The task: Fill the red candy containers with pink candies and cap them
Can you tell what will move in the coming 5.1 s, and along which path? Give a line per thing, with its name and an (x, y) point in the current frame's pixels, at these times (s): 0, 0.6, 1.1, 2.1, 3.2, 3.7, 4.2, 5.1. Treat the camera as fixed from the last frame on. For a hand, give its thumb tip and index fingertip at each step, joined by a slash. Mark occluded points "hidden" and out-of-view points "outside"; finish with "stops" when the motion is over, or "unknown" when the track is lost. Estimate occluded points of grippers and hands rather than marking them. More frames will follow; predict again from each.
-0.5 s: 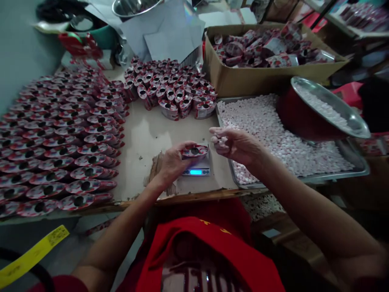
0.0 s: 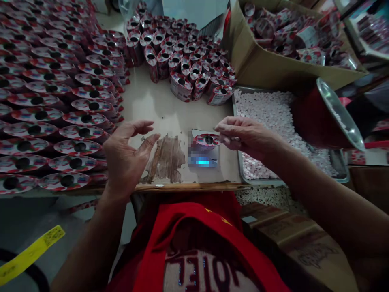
red oval candy container: (207, 142) (207, 142) (207, 142) (207, 142) outside (120, 30) hidden hidden
red oval candy container: (181, 86) (181, 86) (181, 86) (181, 86) (177, 86) (204, 139) stops
left hand: (160, 135)/(156, 121) (175, 140)/(173, 126) (191, 150)/(188, 131) (195, 155)/(191, 129) (109, 11)/outside (122, 41)/(129, 42) unknown
right hand: (215, 127)/(220, 132) (220, 129)/(221, 126) (208, 142)/(207, 133) (212, 135)/(211, 137) (188, 89)/(184, 93) (219, 143)/(210, 148) (259, 133)/(263, 123) (225, 121)/(226, 129)

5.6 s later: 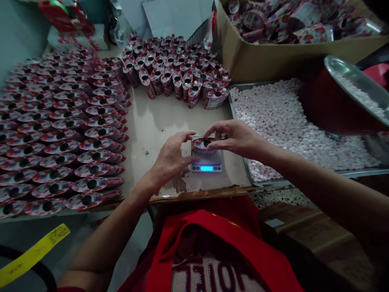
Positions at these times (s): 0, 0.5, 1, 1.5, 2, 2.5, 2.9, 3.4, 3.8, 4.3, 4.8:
red oval candy container: (204, 145) (204, 145) (204, 145) (149, 95) (96, 39) hidden hidden hidden hidden hidden hidden
red oval candy container: hidden hidden hidden hidden hidden (150, 100) (206, 157) (211, 158) (211, 158) (211, 157) (244, 128)
left hand: (198, 159)/(197, 134) (195, 154)/(196, 128) (193, 158)/(194, 132) (153, 95)/(150, 85) (101, 44)/(104, 34) (115, 52)/(116, 51) (135, 132)/(144, 120) (164, 162)/(168, 149) (169, 153)/(169, 137) (205, 165)/(205, 147) (231, 129)/(244, 122)
right hand: (206, 147)/(204, 138) (244, 121)/(245, 121) (208, 135)/(208, 137) (199, 99)/(196, 103) (136, 83)/(145, 85) (152, 98)/(160, 105) (218, 159)/(215, 165) (274, 143)/(271, 131) (236, 137)/(241, 137) (243, 129)/(240, 125) (251, 125)/(248, 124)

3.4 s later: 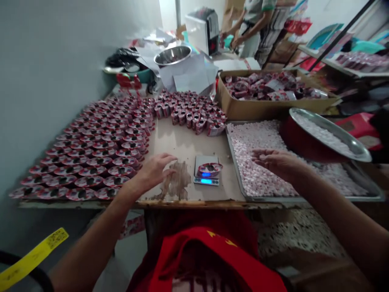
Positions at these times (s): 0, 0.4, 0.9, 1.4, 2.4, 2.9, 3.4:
red oval candy container: (210, 170) (210, 170) (210, 168) (232, 147) (220, 149) (211, 151) (202, 151)
left hand: (175, 169)/(178, 160) (180, 162)/(181, 151) (205, 177)/(206, 162) (224, 148)/(234, 144) (218, 154)/(222, 149) (211, 156)/(212, 149) (207, 156)/(205, 149)
right hand: (257, 161)/(255, 152) (227, 153)/(232, 154) (232, 148)/(231, 146) (240, 148)/(237, 146) (225, 148)/(227, 147) (223, 151)/(222, 147) (209, 148)/(208, 150)

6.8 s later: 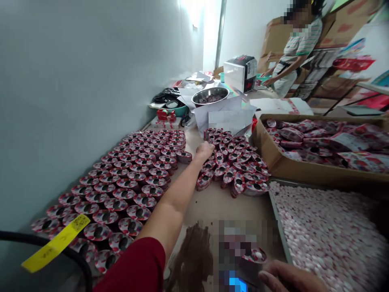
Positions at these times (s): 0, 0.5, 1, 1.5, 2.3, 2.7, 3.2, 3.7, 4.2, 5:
red oval candy container: (184, 157) (187, 153) (196, 205) (202, 218) (206, 223) (204, 225) (203, 226) (203, 230) stops

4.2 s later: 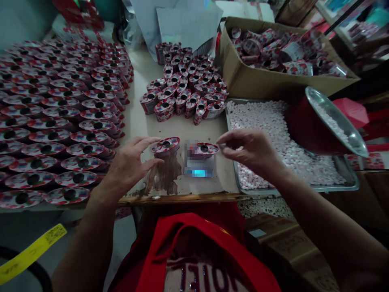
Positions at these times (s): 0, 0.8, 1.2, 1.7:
left hand: (163, 156)/(162, 139) (162, 154)/(162, 137) (165, 158)/(161, 134) (170, 154)/(169, 145)
right hand: (222, 148)/(216, 145) (253, 154)/(250, 155) (239, 141)/(233, 139) (225, 138)/(213, 135)

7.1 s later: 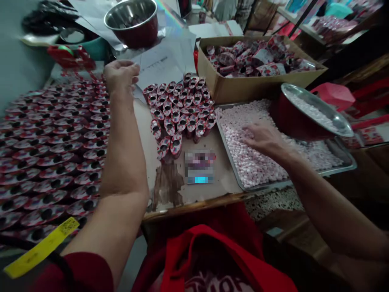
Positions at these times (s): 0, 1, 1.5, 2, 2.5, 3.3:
red oval candy container: (201, 159) (222, 143) (241, 135) (245, 137) (203, 151) (200, 159)
white paper sheet: (165, 65) (152, 66) stops
left hand: (137, 67)/(131, 69) (225, 147)/(231, 143) (236, 134)/(243, 130) (244, 135)/(251, 134) (213, 157)/(203, 145) (150, 167)/(145, 156)
right hand: (240, 137)/(241, 131) (250, 134)/(246, 137) (248, 134)/(248, 128) (247, 135)/(253, 130) (253, 135)/(258, 132) (213, 140)/(217, 139)

